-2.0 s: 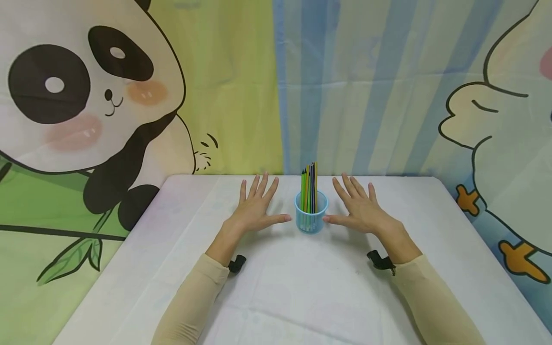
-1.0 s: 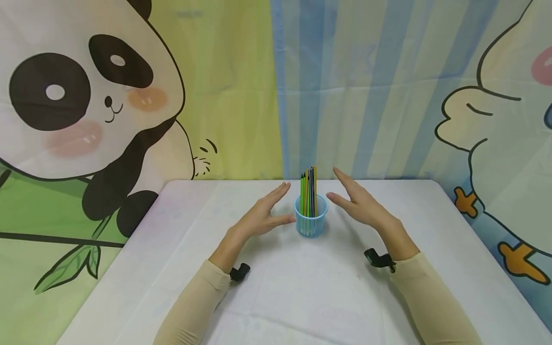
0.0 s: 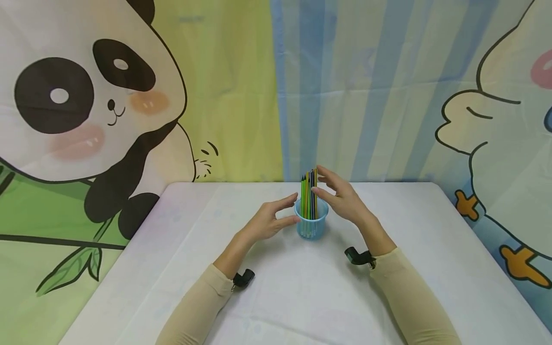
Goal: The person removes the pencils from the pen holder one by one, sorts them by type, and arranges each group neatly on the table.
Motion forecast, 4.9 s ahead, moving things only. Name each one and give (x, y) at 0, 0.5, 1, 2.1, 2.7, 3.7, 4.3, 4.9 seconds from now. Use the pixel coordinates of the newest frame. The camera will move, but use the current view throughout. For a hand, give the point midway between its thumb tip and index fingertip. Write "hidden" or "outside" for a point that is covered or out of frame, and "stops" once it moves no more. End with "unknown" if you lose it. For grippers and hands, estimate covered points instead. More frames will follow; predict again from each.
gold pencil: (316, 198) (316, 198) (315, 199) (317, 196) (325, 187) (337, 176) (347, 176) (344, 187)
right hand: (314, 177) (315, 183) (313, 188) (315, 186) (324, 179) (337, 168) (348, 166) (343, 176)

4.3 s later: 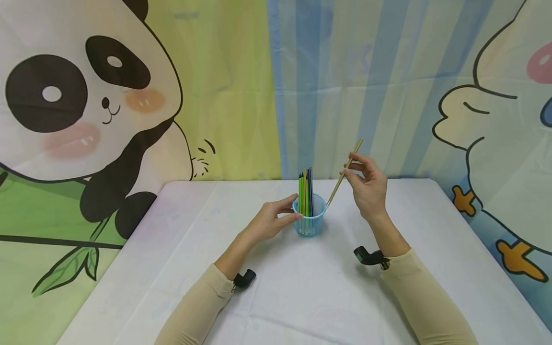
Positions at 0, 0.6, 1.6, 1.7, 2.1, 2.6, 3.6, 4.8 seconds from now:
gold pencil: (344, 172) (342, 183) (336, 211) (335, 212) (334, 219) (334, 223) (334, 230) (334, 234)
right hand: (345, 163) (340, 173) (332, 196) (330, 198) (328, 202) (328, 209) (328, 217) (329, 222)

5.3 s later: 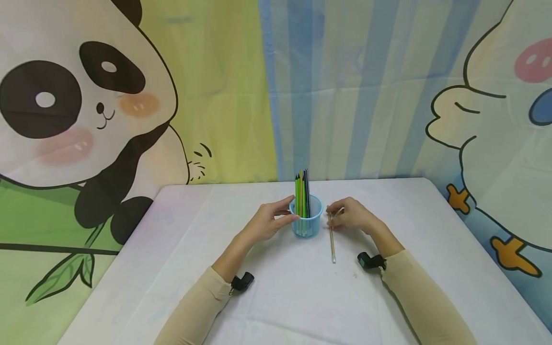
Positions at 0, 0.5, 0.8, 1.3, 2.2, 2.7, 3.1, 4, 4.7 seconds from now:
right hand: (326, 219) (328, 197) (330, 184) (326, 178) (316, 178) (311, 181) (309, 183) (304, 188) (305, 189)

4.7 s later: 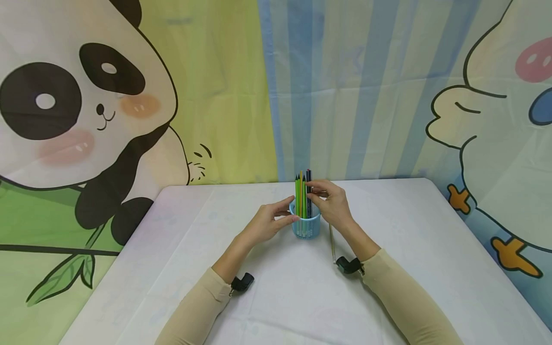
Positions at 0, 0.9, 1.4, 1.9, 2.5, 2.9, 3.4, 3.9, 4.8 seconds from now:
dark blue striped pencil: (310, 199) (316, 191) (329, 178) (345, 171) (351, 177) (346, 188) (340, 204) (339, 216) (341, 232)
right hand: (305, 190) (312, 183) (330, 167) (349, 160) (354, 165) (348, 173) (338, 187) (334, 199) (333, 215)

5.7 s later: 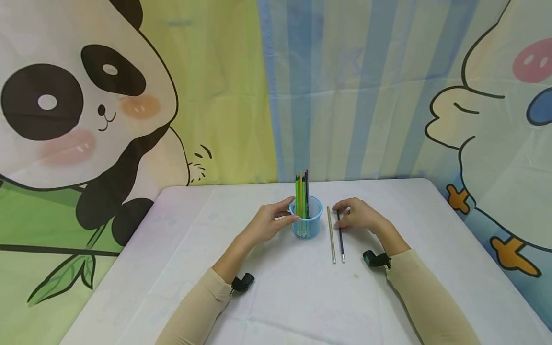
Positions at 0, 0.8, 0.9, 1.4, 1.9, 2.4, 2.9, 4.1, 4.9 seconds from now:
red pencil: (307, 198) (307, 198) (307, 198) (307, 198) (307, 198) (307, 198) (308, 199) (312, 198) (322, 185)
right hand: (332, 220) (333, 211) (333, 206) (330, 180) (319, 181) (311, 185) (306, 191) (308, 193) (320, 180)

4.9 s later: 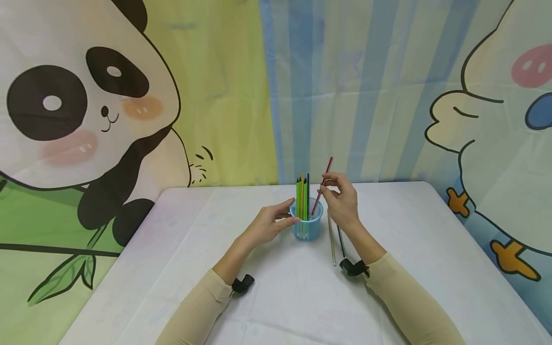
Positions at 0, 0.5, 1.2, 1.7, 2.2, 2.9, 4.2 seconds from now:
red pencil: (322, 187) (329, 181) (339, 178) (344, 179) (347, 180) (347, 193) (348, 227)
right hand: (320, 182) (329, 174) (340, 169) (344, 170) (347, 172) (345, 181) (341, 215)

